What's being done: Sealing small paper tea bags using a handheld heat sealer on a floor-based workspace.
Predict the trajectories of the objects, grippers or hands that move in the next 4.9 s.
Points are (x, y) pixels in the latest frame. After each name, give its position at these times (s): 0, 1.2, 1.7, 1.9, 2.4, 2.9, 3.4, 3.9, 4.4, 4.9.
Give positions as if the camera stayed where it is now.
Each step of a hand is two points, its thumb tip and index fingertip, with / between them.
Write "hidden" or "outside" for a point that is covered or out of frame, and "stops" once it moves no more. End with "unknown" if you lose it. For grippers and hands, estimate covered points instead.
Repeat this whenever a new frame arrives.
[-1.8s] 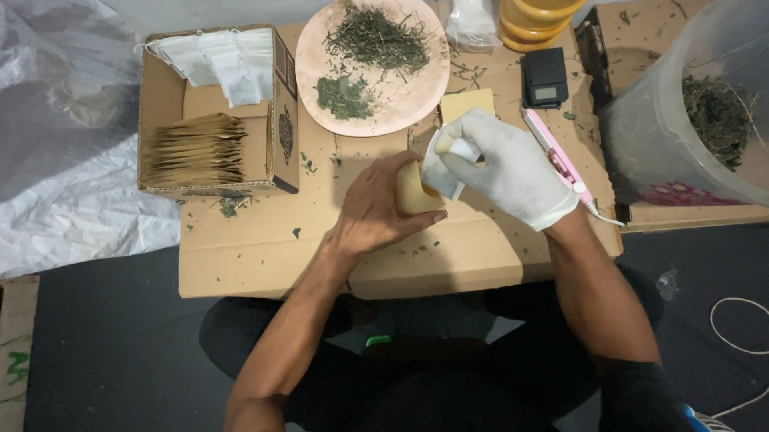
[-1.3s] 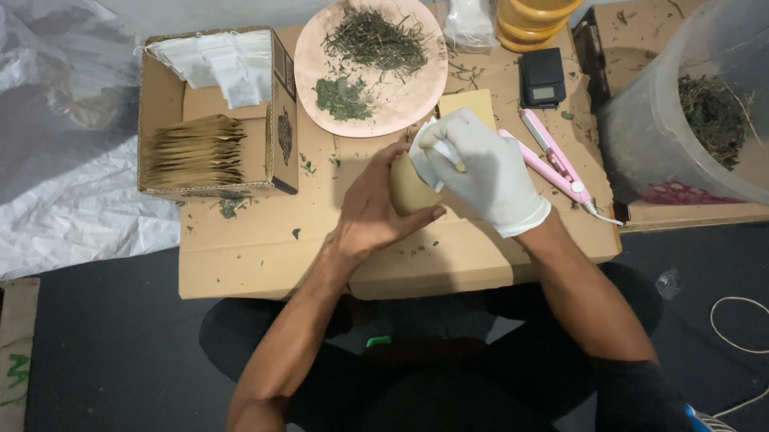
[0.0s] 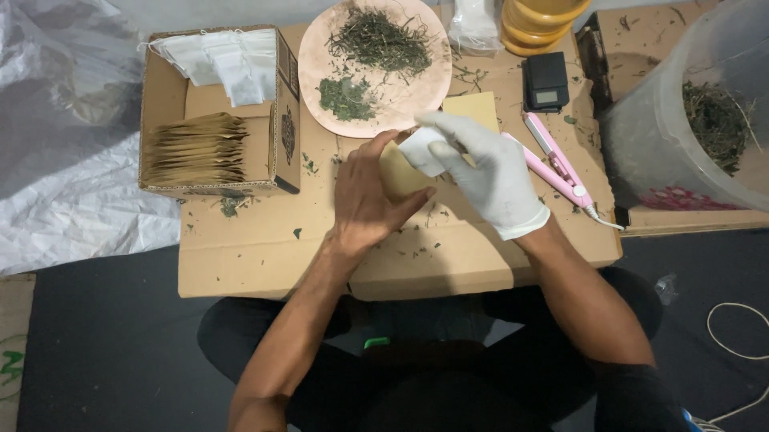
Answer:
brown paper pouch: (402, 174) (403, 167) (397, 166) (398, 165) (390, 164) (383, 165) (370, 176) (358, 195) (355, 200) (357, 194)
white tea bag: (423, 151) (419, 155) (413, 157) (411, 159) (425, 153) (441, 146) (425, 165) (411, 192) (409, 197) hidden
left hand: (430, 194)/(395, 128) (421, 172)/(407, 131) (419, 173)/(405, 131) (414, 174)/(405, 134) (426, 184)/(401, 133) (364, 167)/(372, 188) (359, 174)/(370, 165) (356, 209)/(361, 180) (361, 219)/(362, 184) (315, 180)/(366, 167)
right hand: (426, 147)/(415, 115) (418, 166)/(414, 165) (416, 162)/(403, 158) (413, 168)/(401, 165) (416, 160)/(417, 163) (429, 166)/(420, 167) (423, 185)/(403, 177) (409, 212)/(395, 213) (409, 224)/(386, 206) (392, 208)/(370, 194)

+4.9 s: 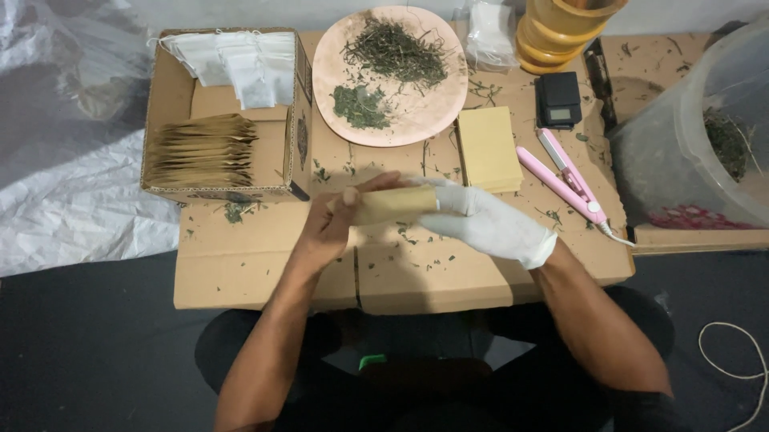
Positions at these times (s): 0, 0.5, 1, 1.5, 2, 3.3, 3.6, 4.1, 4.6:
brown paper pouch: (388, 206) (387, 214) (392, 219) (400, 218) (406, 212) (400, 177) (409, 191) (404, 206) (408, 216)
left hand: (349, 190)/(397, 179) (390, 236)/(390, 189) (395, 238)/(403, 187) (400, 231)/(413, 189) (394, 213)/(418, 179) (381, 195)/(386, 210) (388, 211)/(395, 201) (392, 209)/(393, 210) (394, 210)/(390, 217)
right hand: (424, 222)/(399, 207) (434, 244)/(415, 227) (425, 261)/(405, 236) (432, 255)/(413, 236) (439, 237)/(416, 222) (398, 212)/(408, 215) (410, 219)/(426, 222) (410, 224)/(421, 226) (409, 218)/(416, 220)

